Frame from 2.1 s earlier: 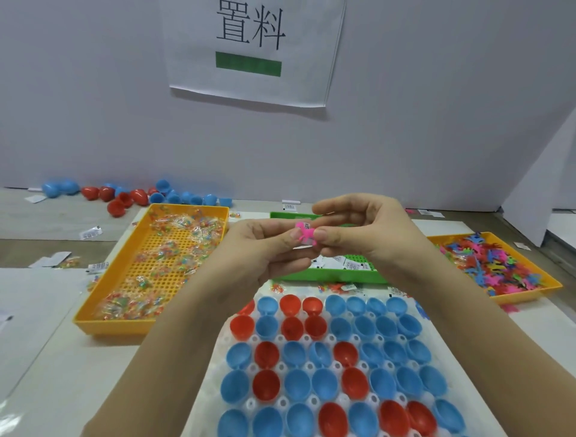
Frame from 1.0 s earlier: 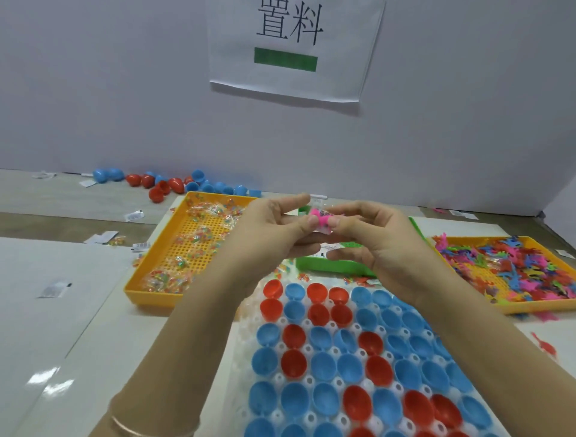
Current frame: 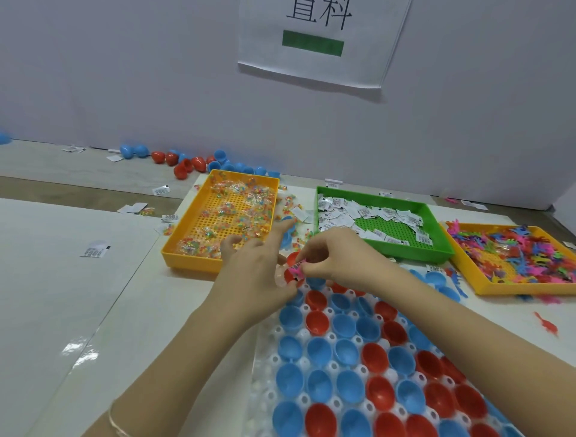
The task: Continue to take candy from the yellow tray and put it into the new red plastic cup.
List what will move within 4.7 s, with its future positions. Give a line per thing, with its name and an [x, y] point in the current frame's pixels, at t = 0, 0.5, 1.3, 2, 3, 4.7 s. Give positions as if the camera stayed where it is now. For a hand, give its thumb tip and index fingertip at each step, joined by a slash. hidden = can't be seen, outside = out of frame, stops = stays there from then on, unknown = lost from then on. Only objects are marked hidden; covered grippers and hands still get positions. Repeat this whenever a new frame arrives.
white paper label: hidden hidden hidden [373, 212] [322, 174] [325, 189]
left hand: [300, 275]/[295, 210] [301, 280]/[294, 214] [288, 251]/[275, 194] [250, 215]/[253, 210] [328, 178]/[323, 174] [312, 183]/[332, 181]
right hand: [294, 268]/[293, 269] [292, 270]/[291, 267] [305, 254]/[302, 239] [361, 215]/[359, 207] [321, 178]/[322, 173] [325, 179]/[324, 169]

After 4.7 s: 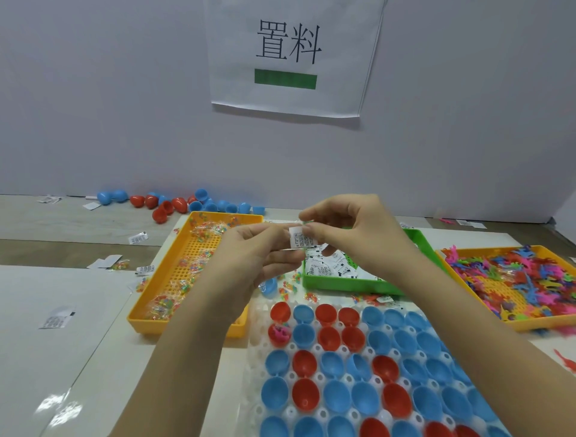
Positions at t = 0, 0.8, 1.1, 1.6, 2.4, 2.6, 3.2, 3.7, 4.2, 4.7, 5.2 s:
clear candy packet: [295, 231] [312, 229] [322, 233] [344, 240] [356, 240] [356, 247] [334, 238] [296, 310] [304, 333] stops
white paper label: [302, 238] [320, 236] [331, 241] [354, 250] [359, 253] [356, 255] [332, 246] hidden hidden hidden hidden
small purple plastic toy: hidden hidden hidden [526, 262] [361, 247] [366, 251] [337, 241] [298, 309] [306, 333] stops
left hand: [289, 231]/[308, 231] [312, 241]/[317, 229] unknown
right hand: [301, 227]/[299, 216] [469, 214]/[460, 203] [481, 302]/[481, 294] [511, 267]/[506, 256] [364, 234]/[374, 220] [362, 233]/[371, 219] [351, 249]/[337, 221] [302, 309]/[303, 305] [311, 324]/[305, 320] [301, 340]/[294, 305] [231, 254]/[235, 234]

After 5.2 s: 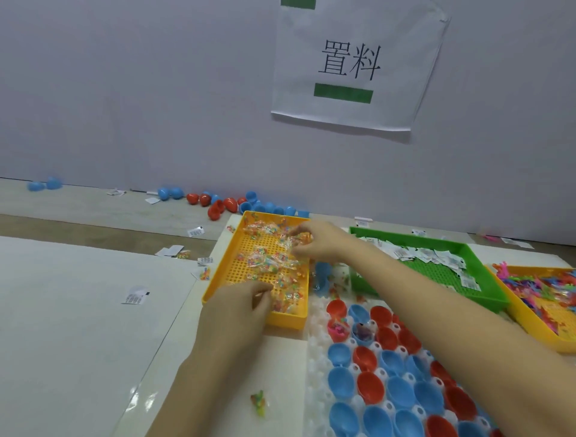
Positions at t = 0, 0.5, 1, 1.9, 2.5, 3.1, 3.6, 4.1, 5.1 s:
clear candy packet: hidden [287, 277] [301, 242] [370, 252] [353, 243] [356, 243] [372, 252] [377, 254] [395, 265]
white paper label: hidden hidden hidden hidden hidden [412, 266] [380, 254] [383, 253] [401, 265]
left hand: [266, 287]/[271, 279] [274, 291]/[275, 266] [282, 286]/[266, 264] [384, 252]/[378, 241] [351, 238]/[358, 237] [352, 248]/[354, 239] [371, 250]/[376, 253] [375, 260]/[383, 253] [394, 271]/[397, 260]
right hand: [286, 251]/[287, 234] [278, 283]/[269, 276] [299, 235]/[295, 238] [373, 253]/[368, 247] [393, 275]/[399, 272] [414, 253]/[406, 239] [384, 250]/[381, 208] [391, 244]/[393, 208] [556, 267]/[556, 254]

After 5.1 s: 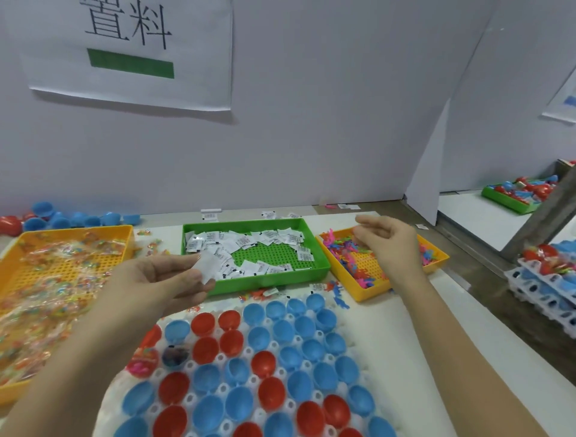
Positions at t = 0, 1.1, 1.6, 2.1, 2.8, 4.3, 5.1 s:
clear candy packet: [202, 268] [230, 283] [226, 279] [202, 349] hidden [205, 346] [205, 346]
white paper label: [209, 266] [231, 286] [227, 285] [204, 351] hidden [208, 344] [208, 344]
small red plastic toy: hidden [230, 281] [226, 284] [200, 346] hidden [201, 353] [201, 353]
clear candy packet: hidden hidden hidden hidden hidden [185, 253] [223, 271]
white paper label: hidden hidden hidden hidden hidden [260, 249] [232, 276]
left hand: [202, 275]/[204, 261] [228, 287]/[248, 270] [226, 279]/[225, 248] [50, 283]/[37, 252] [49, 302]/[55, 300] [179, 257]/[185, 240] [226, 273]/[243, 262]
right hand: [354, 229]/[354, 218] [237, 284]/[221, 254] [233, 281]/[229, 267] [207, 338]/[205, 335] [199, 344]/[186, 345] [261, 243]/[261, 242] [236, 268]/[222, 263]

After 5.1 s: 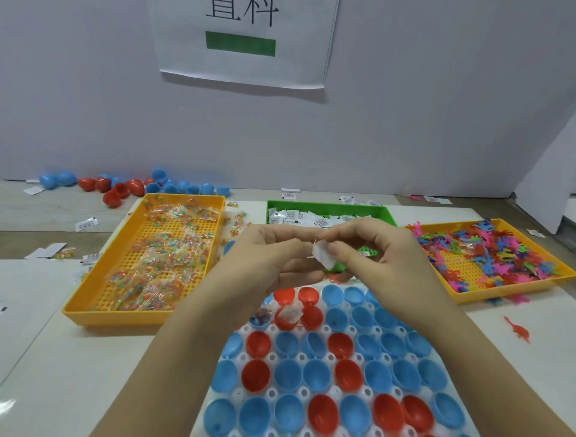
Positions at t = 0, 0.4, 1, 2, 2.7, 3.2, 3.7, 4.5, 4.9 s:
clear candy packet: [316, 248] [319, 246] [310, 241] [318, 249] [327, 254] [324, 253] [316, 311] [317, 304] [315, 302]
white paper label: [324, 254] [331, 251] [321, 242] [318, 252] [326, 261] [324, 260] [319, 317] [321, 309] [318, 305]
small red plastic toy: hidden hidden hidden [320, 248] [329, 249] [325, 248] [313, 307] [314, 302] [313, 298]
left hand: [318, 250]/[336, 241] [320, 252]/[330, 234] [310, 248]/[322, 228] [318, 250]/[332, 231] [326, 253]/[338, 236] [321, 248]/[334, 235] [207, 215]/[214, 202] [169, 248]/[164, 237] [170, 247]/[164, 235]
right hand: [328, 246]/[317, 239] [347, 223]/[346, 198] [442, 276]/[441, 272] [325, 248]/[310, 224] [330, 247]/[335, 190] [329, 251]/[325, 243] [316, 305]/[312, 303] [318, 290]/[312, 294] [314, 291]/[308, 297]

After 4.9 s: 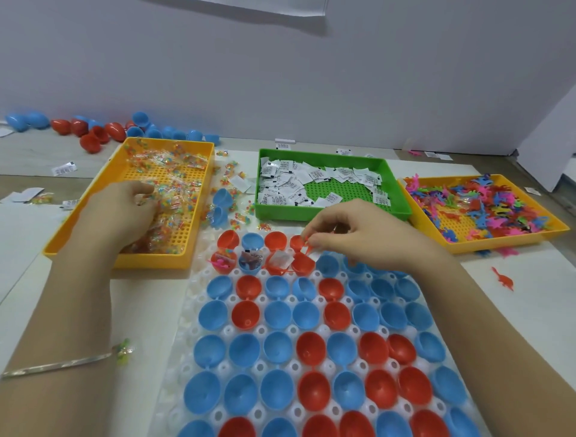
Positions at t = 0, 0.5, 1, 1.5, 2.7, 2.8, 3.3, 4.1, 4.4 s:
clear candy packet: [307, 247] [302, 263] stops
small red plastic toy: [305, 243] [301, 262] stops
clear candy packet: hidden hidden hidden [122, 124] [289, 158] [288, 160] [288, 164] [307, 183] [310, 182]
white paper label: hidden hidden hidden hidden hidden hidden [369, 182] [332, 182] [320, 182]
left hand: [155, 193]/[149, 182] [154, 194]/[150, 183] [144, 194]/[143, 190] [126, 121]/[118, 109] [287, 156]/[297, 161] [288, 156]/[300, 162] [279, 163]/[297, 164] [301, 180]/[314, 181] [311, 180]/[333, 182]
right hand: [307, 237]/[300, 243] [296, 260]/[298, 255] [294, 246]/[296, 223] [329, 200]/[316, 174] [350, 202]/[347, 202] [347, 199]/[344, 214] [369, 183]/[372, 168] [338, 185]/[337, 169] [324, 178]/[326, 163]

